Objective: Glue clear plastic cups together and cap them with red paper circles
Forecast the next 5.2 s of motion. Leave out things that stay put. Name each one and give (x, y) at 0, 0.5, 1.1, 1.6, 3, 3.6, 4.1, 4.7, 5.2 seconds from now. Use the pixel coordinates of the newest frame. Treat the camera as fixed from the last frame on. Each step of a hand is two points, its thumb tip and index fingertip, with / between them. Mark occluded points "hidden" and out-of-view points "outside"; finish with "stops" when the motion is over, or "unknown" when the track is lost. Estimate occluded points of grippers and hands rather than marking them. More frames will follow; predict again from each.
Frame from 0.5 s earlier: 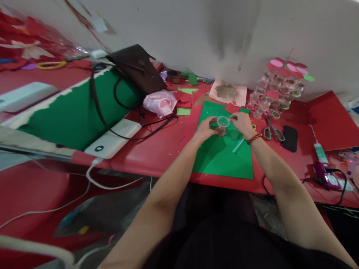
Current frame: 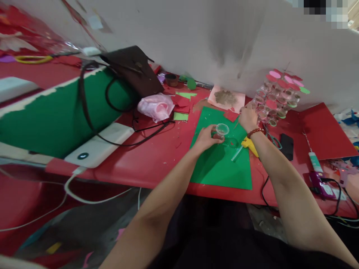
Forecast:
hourglass-shaped clear plastic cup assembly: (220, 133) (220, 134) (220, 134) (220, 134) hidden hidden (218, 139) (229, 125) (236, 136)
red paper square: (231, 116) (229, 105) (235, 112) (222, 126) hidden hidden (218, 128) (230, 113) (240, 126)
left hand: (221, 142)/(219, 128) (205, 133)/(206, 123) (209, 123)/(211, 124) (211, 123)/(213, 126) (225, 135)/(227, 125) (233, 142)/(232, 127) (216, 142)/(211, 135) (225, 127)/(227, 123) (231, 135)/(235, 136)
right hand: (240, 117)/(238, 114) (235, 112)/(233, 113) (240, 116)/(236, 116) (229, 134)/(224, 133) (233, 142)/(230, 143) (239, 139)/(235, 139) (238, 139)/(234, 140) (247, 135)/(241, 137) (241, 137)/(245, 125)

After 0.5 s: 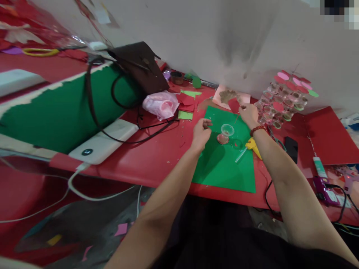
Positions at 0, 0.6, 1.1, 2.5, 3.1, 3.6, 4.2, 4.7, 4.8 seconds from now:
hourglass-shaped clear plastic cup assembly: (225, 134) (225, 134) (225, 134) hidden hidden (222, 139) (235, 127) (242, 137) (241, 137)
red paper square: (234, 105) (240, 113) (227, 127) hidden hidden (223, 128) (236, 114) (247, 128) (247, 128)
left hand: (209, 133)/(211, 123) (214, 123)/(215, 124) (216, 124)/(217, 127) (229, 136)/(232, 126) (238, 144)/(237, 128) (219, 143)/(215, 135) (231, 128)/(232, 124) (236, 136)/(239, 138) (235, 135)/(239, 139)
right hand: (239, 112)/(238, 113) (245, 117)/(242, 117) (234, 135)/(228, 133) (237, 144)/(234, 144) (243, 140)/(239, 141) (243, 140)/(239, 142) (252, 137)/(246, 139) (246, 139)/(251, 127) (249, 137)/(249, 129)

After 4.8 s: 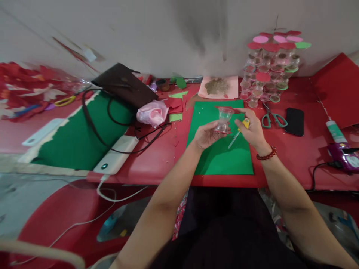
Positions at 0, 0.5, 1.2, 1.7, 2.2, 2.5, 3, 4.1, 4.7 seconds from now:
hourglass-shaped clear plastic cup assembly: (224, 121) (227, 126) (219, 121) (221, 121) (218, 128) (220, 132) stops
red paper square: (226, 110) (230, 114) (222, 109) (225, 113) (218, 118) (219, 119) (219, 119) hidden hidden
left hand: (220, 121)/(227, 124) (222, 127)/(230, 127) (221, 124)/(219, 119) (225, 127)/(220, 121) (220, 130)/(218, 119) (222, 127)/(222, 112) (220, 127)/(221, 115) (238, 118)/(238, 106) (238, 115)/(238, 105)
right hand: (235, 120)/(233, 111) (239, 117)/(235, 118) (237, 121)/(233, 117) (230, 122)/(230, 112) (225, 130)/(218, 122) (226, 133)/(216, 127) (229, 132)/(219, 120) (248, 113)/(242, 114) (255, 110)/(249, 114)

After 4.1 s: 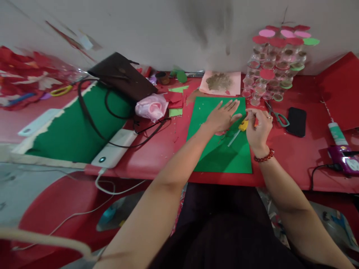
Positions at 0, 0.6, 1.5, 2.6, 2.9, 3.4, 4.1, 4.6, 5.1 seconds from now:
hourglass-shaped clear plastic cup assembly: (221, 132) (221, 132) (222, 129) (228, 112) (235, 119) (238, 118) (233, 120) (230, 116) (223, 107)
red paper square: hidden hidden (224, 120) (232, 102) (238, 108) (235, 108) (233, 110) (234, 124) (229, 115)
left hand: (239, 117)/(240, 104) (240, 113)/(239, 103) (222, 130)/(226, 117) (224, 107)/(232, 113) (233, 113)/(236, 119) (231, 111)/(231, 111) (227, 114)/(229, 112) (227, 118)/(228, 117) (221, 112)/(220, 111)
right hand: (250, 112)/(244, 112) (257, 109)/(251, 113) unknown

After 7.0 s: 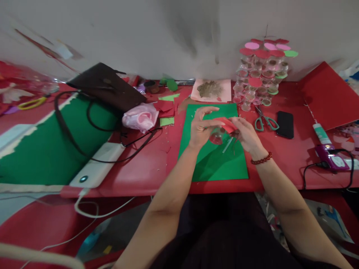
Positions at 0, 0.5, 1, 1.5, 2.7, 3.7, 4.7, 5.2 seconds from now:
hourglass-shaped clear plastic cup assembly: (220, 134) (217, 135) (216, 137) (215, 137) (216, 138) (217, 138) (219, 118) (215, 116)
red paper square: (227, 125) (222, 129) (220, 132) (219, 133) (222, 135) (221, 133) (222, 129) (223, 121)
left hand: (222, 124)/(220, 124) (224, 127)/(222, 127) (221, 131)/(220, 129) (220, 132)/(221, 129) (222, 125)/(221, 130) (221, 124)/(220, 129) (215, 110)/(222, 113) (223, 122)/(218, 114)
right hand: (233, 117)/(230, 121) (226, 124)/(229, 122) (225, 126)/(226, 124) (223, 127)/(222, 127) (225, 126)/(226, 128) (237, 123)/(236, 123) (232, 125)/(228, 130) (223, 124)/(225, 131)

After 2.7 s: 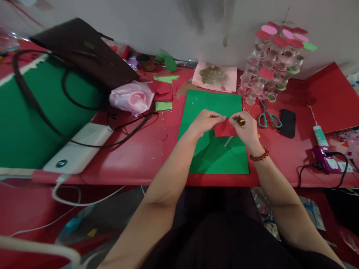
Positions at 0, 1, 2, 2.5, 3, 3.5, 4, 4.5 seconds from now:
hourglass-shaped clear plastic cup assembly: (219, 131) (219, 130) (225, 109) (222, 106) (221, 106) (224, 110) (231, 111) (229, 112)
red paper square: (225, 128) (225, 126) (227, 122) (229, 113) (229, 112) (234, 110) (230, 121) (232, 120)
left hand: (226, 118)/(225, 123) (226, 116)/(224, 121) (223, 99)/(228, 104) (231, 114)/(225, 105) (227, 113)/(223, 100) (231, 120)/(224, 103) (225, 113)/(226, 112) (224, 117)/(224, 115)
right hand: (230, 119)/(230, 121) (242, 117)/(241, 117) (239, 118)/(234, 124) (230, 116)/(230, 124) (230, 117)/(232, 124) (234, 116)/(236, 118) (235, 115)/(237, 122) unknown

